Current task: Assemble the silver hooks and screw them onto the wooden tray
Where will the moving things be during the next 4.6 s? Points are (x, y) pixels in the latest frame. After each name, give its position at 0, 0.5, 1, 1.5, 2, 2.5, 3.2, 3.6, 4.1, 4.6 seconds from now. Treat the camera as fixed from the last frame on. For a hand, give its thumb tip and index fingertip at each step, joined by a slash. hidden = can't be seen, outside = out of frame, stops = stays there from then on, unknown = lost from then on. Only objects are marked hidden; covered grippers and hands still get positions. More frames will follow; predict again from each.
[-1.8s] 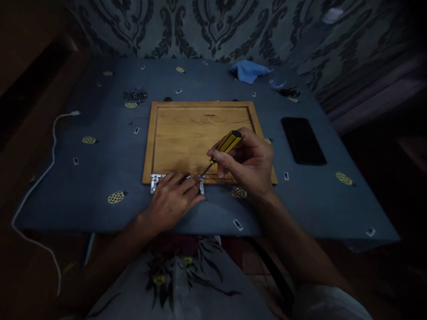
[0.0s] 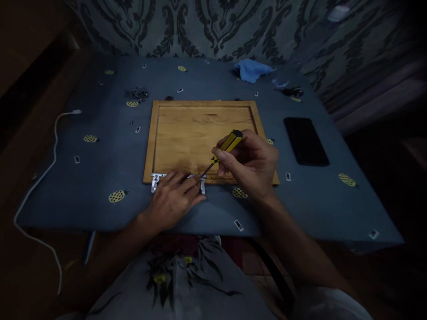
yellow and black screwdriver: (222, 152) (220, 153) (220, 154) (225, 151) (222, 153) (221, 155) (230, 150) (225, 152) (223, 157) (223, 165)
right hand: (207, 151)/(220, 151) (212, 154)/(211, 148) (212, 157)/(210, 148) (214, 149)/(225, 149) (207, 156)/(223, 153) (211, 159)/(216, 153) (215, 151)/(224, 147) (210, 154)/(221, 150) (207, 165)/(219, 156) (212, 170)/(207, 159)

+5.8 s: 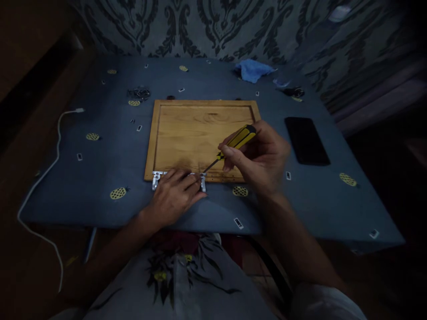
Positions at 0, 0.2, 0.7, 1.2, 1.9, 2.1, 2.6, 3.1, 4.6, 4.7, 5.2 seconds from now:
yellow and black screwdriver: (230, 148) (225, 150) (223, 150) (222, 154) (220, 153) (220, 153) (225, 151) (221, 154) (220, 156) (220, 156) (228, 150)
right hand: (212, 151)/(236, 151) (209, 154)/(234, 152) (207, 158)/(222, 148) (209, 160)/(222, 155) (208, 156)/(219, 154) (207, 154)/(223, 153) (210, 155)/(230, 153) (204, 162)/(223, 154) (203, 165)/(219, 157) (203, 164)/(219, 159) (213, 151)/(222, 146)

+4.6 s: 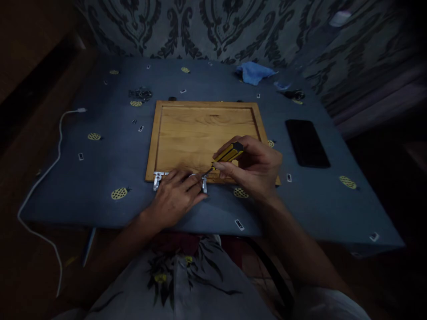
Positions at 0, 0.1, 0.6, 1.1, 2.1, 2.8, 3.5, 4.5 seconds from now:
yellow and black screwdriver: (223, 158) (223, 157) (231, 152) (224, 154) (222, 158) (223, 158) (229, 153) (223, 157)
right hand: (206, 166)/(221, 159) (206, 166)/(222, 160) (216, 152)/(225, 148) (210, 159)/(220, 156) (207, 166)/(220, 162) (206, 164)/(226, 163) (214, 156)/(228, 160) (211, 163)/(213, 159)

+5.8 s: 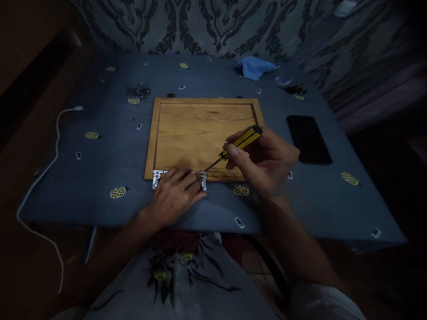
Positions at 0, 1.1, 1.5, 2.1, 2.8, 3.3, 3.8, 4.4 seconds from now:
yellow and black screwdriver: (234, 148) (223, 154) (223, 155) (224, 154) (223, 155) (235, 148) (225, 152) (225, 156)
right hand: (219, 147)/(224, 144) (211, 158)/(213, 155) (205, 162)/(220, 158) (208, 160)/(209, 153) (212, 160)/(205, 153) (221, 147)/(221, 143) (210, 153)/(211, 148) (213, 161)/(206, 150)

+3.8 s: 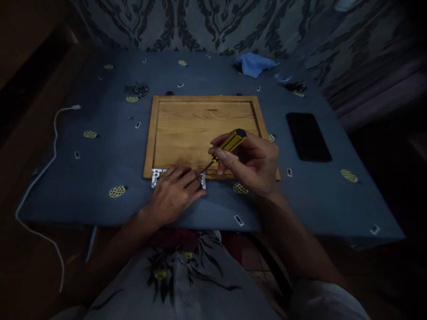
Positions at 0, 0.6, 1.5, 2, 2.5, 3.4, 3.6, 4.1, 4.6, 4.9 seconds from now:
yellow and black screwdriver: (224, 149) (224, 154) (225, 152) (236, 144) (225, 150) (224, 153) (224, 152) (225, 151) (229, 148) (228, 148)
right hand: (209, 151)/(210, 146) (212, 159)/(205, 148) (217, 158)/(204, 139) (224, 144)/(218, 125) (214, 153)/(206, 135) (205, 161)/(209, 151) (205, 161)/(210, 154) (207, 160)/(209, 155) (209, 152)/(220, 148) (207, 154)/(220, 154)

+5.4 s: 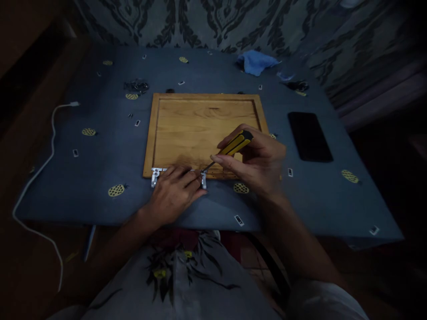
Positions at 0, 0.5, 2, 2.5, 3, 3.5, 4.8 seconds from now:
yellow and black screwdriver: (228, 150) (240, 146) (224, 153) (225, 155) (264, 138) (230, 149) (224, 154)
right hand: (204, 157)/(221, 157) (217, 144)/(228, 144) (206, 163)/(210, 159) (205, 159)/(213, 163) (241, 136)/(240, 139) (208, 155)/(215, 153) (210, 158)/(204, 150)

